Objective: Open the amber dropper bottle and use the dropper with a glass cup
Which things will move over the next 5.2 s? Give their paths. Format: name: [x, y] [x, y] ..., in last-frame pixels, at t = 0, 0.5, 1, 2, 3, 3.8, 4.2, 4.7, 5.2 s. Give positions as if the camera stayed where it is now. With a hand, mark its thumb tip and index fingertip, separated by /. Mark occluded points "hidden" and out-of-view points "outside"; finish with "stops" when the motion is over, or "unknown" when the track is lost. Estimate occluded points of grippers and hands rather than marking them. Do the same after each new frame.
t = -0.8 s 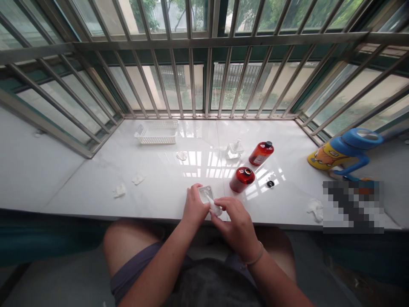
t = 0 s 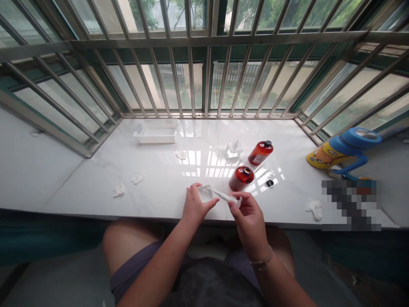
clear plastic dropper: [226, 197] [226, 196] [216, 192] [212, 191] [330, 213] [321, 203] [302, 181] [297, 184] [297, 183]
crumpled white tissue: [314, 208] [314, 208] [314, 208] [314, 208] [314, 208] [318, 199] [299, 183] [297, 187] [297, 187]
right hand: [230, 201]/[232, 196] [231, 200]/[232, 196] [218, 196]/[218, 190] [210, 194]/[213, 187] [321, 210]/[333, 210] [316, 201]/[325, 201] [296, 179]/[302, 177] [294, 186]/[302, 184] [256, 196]/[258, 192]

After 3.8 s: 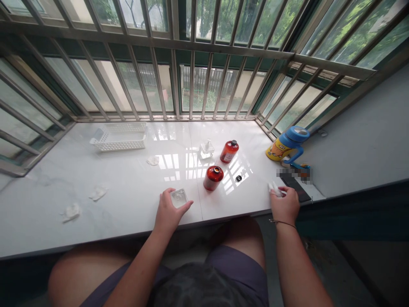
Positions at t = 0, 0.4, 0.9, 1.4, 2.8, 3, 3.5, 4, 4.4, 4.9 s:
clear square glass cup: [178, 198] [179, 198] [179, 198] [179, 199] [230, 195] [238, 193] [242, 194] [224, 200] [218, 200] [215, 202]
clear plastic dropper: [277, 190] [262, 174] [258, 177] stops
open amber bottle: [213, 177] [213, 177] [213, 177] [213, 177] [213, 177] [214, 176] [209, 179] [184, 190] [188, 193] [193, 202]
crumpled white tissue: [273, 188] [259, 176] [257, 180] stops
left hand: [189, 200]/[174, 191] [189, 201]/[174, 191] [188, 201]/[174, 191] [187, 206]/[175, 191] [222, 193]/[212, 172] [220, 182]/[207, 164] [220, 187]/[212, 171] [187, 200]/[181, 167] [197, 200]/[189, 181] [207, 214]/[188, 189]
right hand: [273, 190]/[279, 188] [258, 173]/[262, 171] [257, 179]/[263, 177] [225, 193]/[227, 190] [217, 202]/[239, 181] [223, 198]/[248, 179] [227, 199]/[252, 181] [212, 207]/[232, 185] [209, 208]/[225, 185] [205, 212]/[222, 187]

